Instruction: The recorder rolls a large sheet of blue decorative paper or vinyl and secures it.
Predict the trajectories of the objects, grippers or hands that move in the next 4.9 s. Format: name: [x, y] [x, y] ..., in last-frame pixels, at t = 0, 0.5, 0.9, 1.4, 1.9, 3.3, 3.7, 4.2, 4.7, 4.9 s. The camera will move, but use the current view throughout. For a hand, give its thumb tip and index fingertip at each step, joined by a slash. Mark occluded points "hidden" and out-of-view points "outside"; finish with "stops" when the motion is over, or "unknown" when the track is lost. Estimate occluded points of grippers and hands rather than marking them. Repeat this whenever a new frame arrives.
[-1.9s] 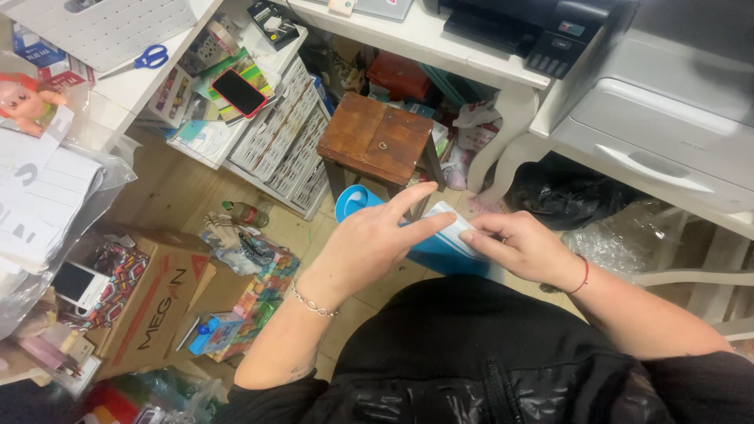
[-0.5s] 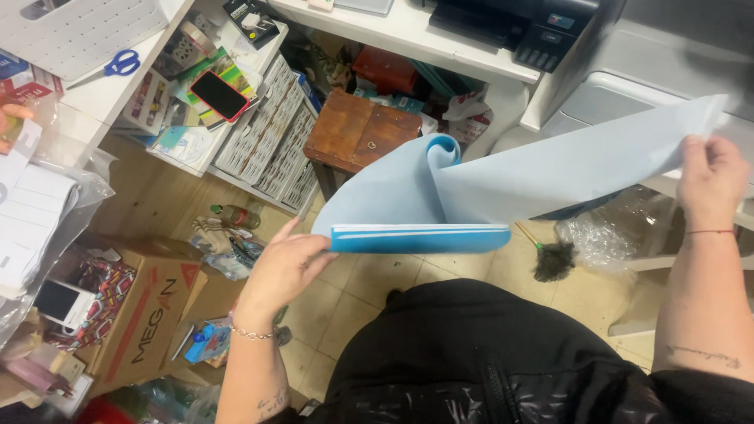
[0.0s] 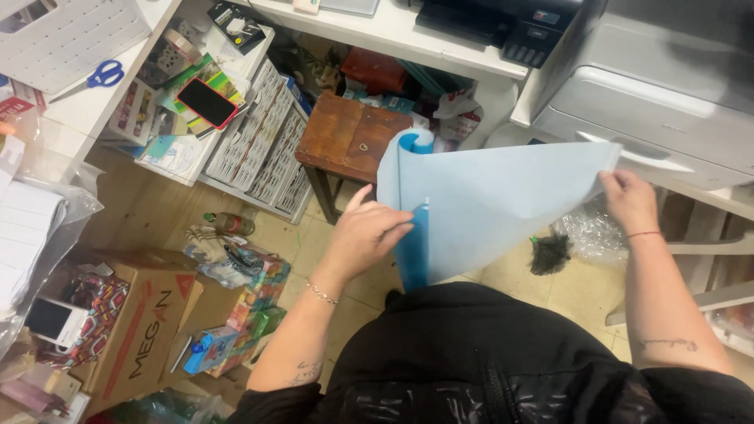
large blue paper sheet: [454, 206] [487, 213] [503, 207] [482, 218] [512, 222] [485, 241] [354, 276] [308, 202] [354, 146] [363, 124]
left hand: [407, 229]/[409, 219] [486, 227]/[486, 218] [500, 225]/[498, 213] [487, 218]/[485, 209] [491, 206]/[489, 181] [486, 220]/[467, 234] [246, 252]/[255, 244] [164, 165]/[150, 152] [220, 103]/[203, 94] [322, 173]/[320, 151]
right hand: [602, 173]/[608, 171] [588, 184]/[601, 175] [498, 251]/[492, 210] [516, 242]/[521, 229] [557, 238]/[554, 230] [531, 259]/[555, 212] [476, 236]/[468, 201] [401, 158]/[394, 143] [423, 88]/[417, 83] [424, 74]/[421, 69]

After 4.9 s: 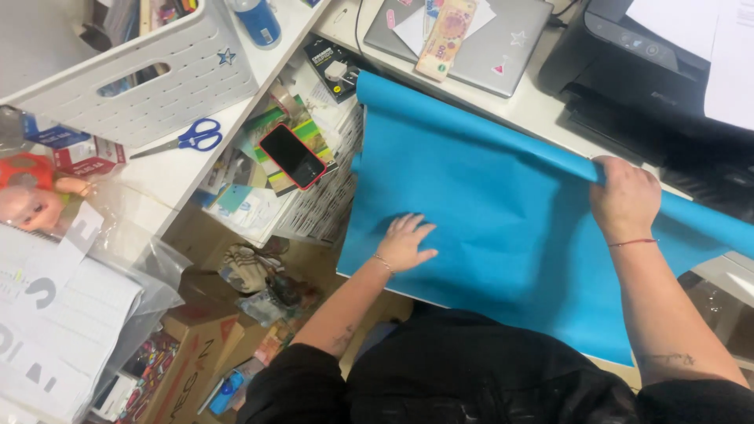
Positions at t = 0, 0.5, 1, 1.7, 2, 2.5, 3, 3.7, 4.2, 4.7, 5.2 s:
large blue paper sheet: [501, 212] [500, 219] [499, 220] [488, 250] [476, 244] [485, 234] [473, 226] [457, 257] [453, 249] [438, 242] [379, 221]
left hand: [435, 253]/[433, 225] [435, 238]/[425, 198] [364, 157]/[347, 130] [339, 120]/[342, 111] [354, 116]/[351, 103] [426, 254]/[427, 220] [395, 248]/[406, 217] [399, 253]/[407, 217] [383, 255]/[383, 222] [319, 243]/[306, 222] [288, 189]/[279, 178]
right hand: [600, 179]/[599, 172] [587, 186]/[591, 171] [689, 237]/[701, 231] [687, 309]/[699, 283] [628, 239]/[631, 227] [576, 216]/[574, 200] [541, 216]/[546, 195] [463, 254]/[468, 220] [441, 252]/[444, 214] [331, 205]/[330, 186] [206, 127]/[206, 126]

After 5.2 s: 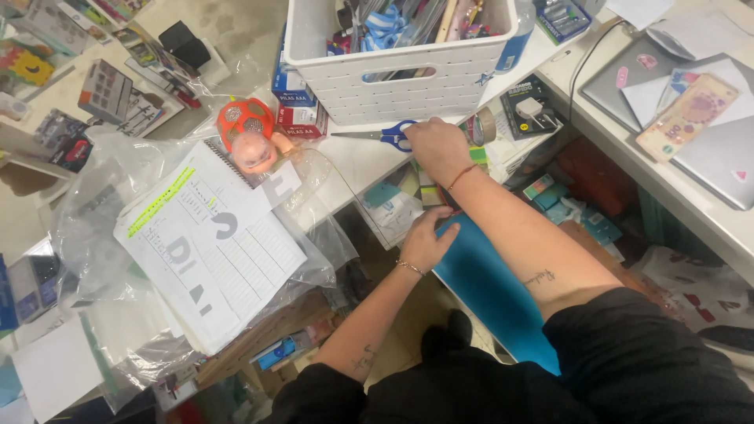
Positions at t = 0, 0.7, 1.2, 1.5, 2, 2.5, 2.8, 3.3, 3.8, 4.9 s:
blue-handled scissors: [386, 135] [554, 148] [540, 126] [561, 112] [511, 215] [444, 216] [427, 205] [431, 202] [430, 204] [431, 197]
roll of clear tape: [479, 127] [513, 156] [510, 139] [522, 124] [469, 224] [409, 229] [403, 219] [408, 221] [419, 229] [417, 236]
left hand: [457, 226]/[448, 210] [497, 128]/[473, 123] [502, 115]/[487, 113] [507, 98]/[513, 98] [442, 196]/[442, 191] [374, 194]/[374, 191] [370, 178]/[368, 178] [394, 193]/[380, 184] [410, 210]/[397, 199] [402, 219]/[403, 216]
right hand: [412, 139]/[410, 138] [529, 158]/[543, 151] [518, 145]/[530, 135] [536, 133]/[551, 119] [493, 242]/[500, 228] [433, 241]/[447, 232] [418, 227]/[425, 216] [421, 224]/[428, 215] [424, 222]/[431, 216] [447, 211]/[461, 186]

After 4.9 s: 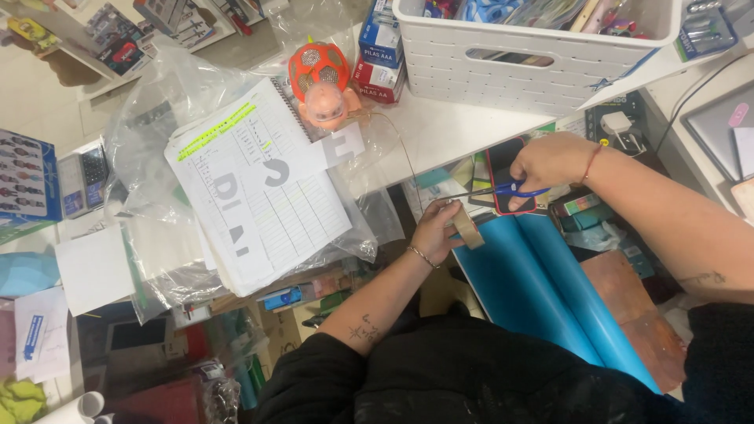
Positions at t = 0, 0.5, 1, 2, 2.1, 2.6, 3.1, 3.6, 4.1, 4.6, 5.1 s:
blue-handled scissors: [501, 191] [533, 234] [536, 188] [531, 199] [527, 199] [547, 197] [537, 183] [555, 234] [550, 192] [536, 186] [542, 175]
roll of clear tape: [467, 226] [486, 228] [489, 200] [488, 198] [483, 199] [494, 226] [495, 227] [531, 215] [516, 186] [513, 179] [510, 179]
left hand: [456, 204]/[456, 201] [479, 201]/[479, 199] [473, 144]/[468, 140] [501, 223]/[467, 163] [496, 219]/[464, 170] [488, 205]/[487, 196] [486, 205]/[490, 197] [515, 190]/[528, 185] [518, 127]/[511, 115] [496, 109]/[484, 98] [529, 183]/[499, 155]
right hand: [514, 210]/[534, 188] [499, 254]/[511, 244] [501, 197]/[515, 196] [502, 205]/[515, 208] [501, 206]/[513, 210] [550, 224]/[568, 196] [548, 205]/[565, 185] [534, 250]/[544, 237] [526, 202]/[525, 202] [515, 190]/[514, 192] [522, 191]/[519, 192]

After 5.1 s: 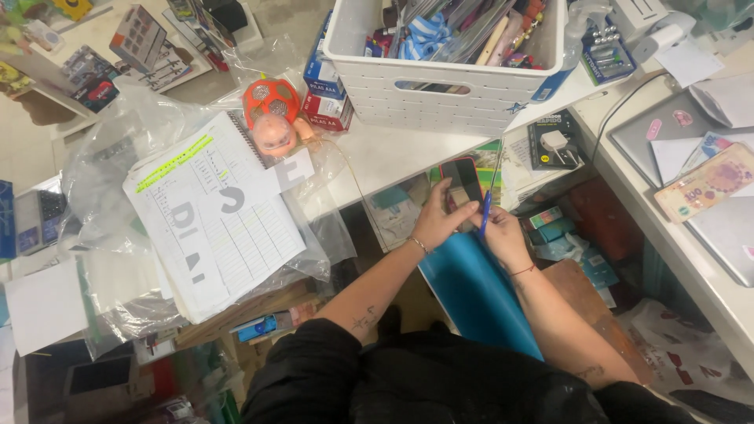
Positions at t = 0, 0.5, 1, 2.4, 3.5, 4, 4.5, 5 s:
blue-handled scissors: [489, 198] [521, 211] [505, 193] [573, 170] [538, 154] [551, 294] outside outside
roll of clear tape: [459, 203] [468, 222] [471, 226] [551, 166] [521, 158] [540, 149] hidden hidden
left hand: [474, 206]/[449, 181] [462, 199]/[466, 194] [462, 203]/[469, 198] [548, 126]/[543, 103] [503, 134]/[495, 99] [510, 261]/[521, 243] [537, 416]/[556, 409] outside
right hand: [472, 213]/[470, 215] [510, 216]/[529, 216] [513, 212]/[533, 192] [548, 172]/[548, 176] [516, 154]/[518, 158] [534, 298]/[530, 289] outside outside

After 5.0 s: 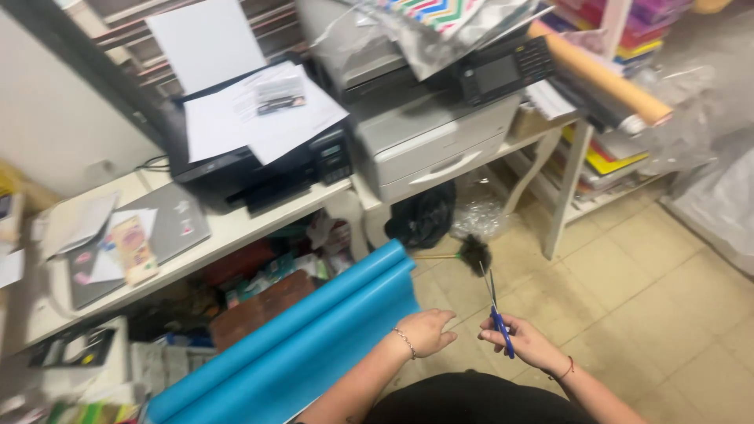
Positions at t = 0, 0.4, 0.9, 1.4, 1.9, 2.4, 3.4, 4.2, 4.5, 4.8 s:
blue-handled scissors: [497, 318] [607, 264] [681, 126] [654, 83] [652, 73] [664, 68] [658, 72] [653, 76] stops
bunch of black, orange and pink paper rolls: [601, 80] [601, 80] [601, 80] [601, 80] [601, 80] [614, 17] [590, 41] stops
white paper sheet: hidden [527, 105] [527, 105] [527, 105] [527, 105] [527, 105] [536, 90] [536, 85] [540, 81] [549, 72]
left hand: [455, 336]/[453, 315] [528, 280]/[525, 262] [567, 156]/[561, 152] [624, 106]/[604, 117] [552, 114]/[534, 123] [602, 89]/[565, 100] [571, 91]/[547, 98] [570, 94]/[545, 96] [577, 89]/[550, 95] [597, 84]/[563, 84]
right hand: [485, 334]/[483, 330] [594, 274]/[585, 270] [668, 137]/[675, 131] [656, 98]/[659, 84] [659, 88]/[661, 75] [667, 81]/[665, 75] [658, 82]/[659, 68] [654, 83]/[651, 83] stops

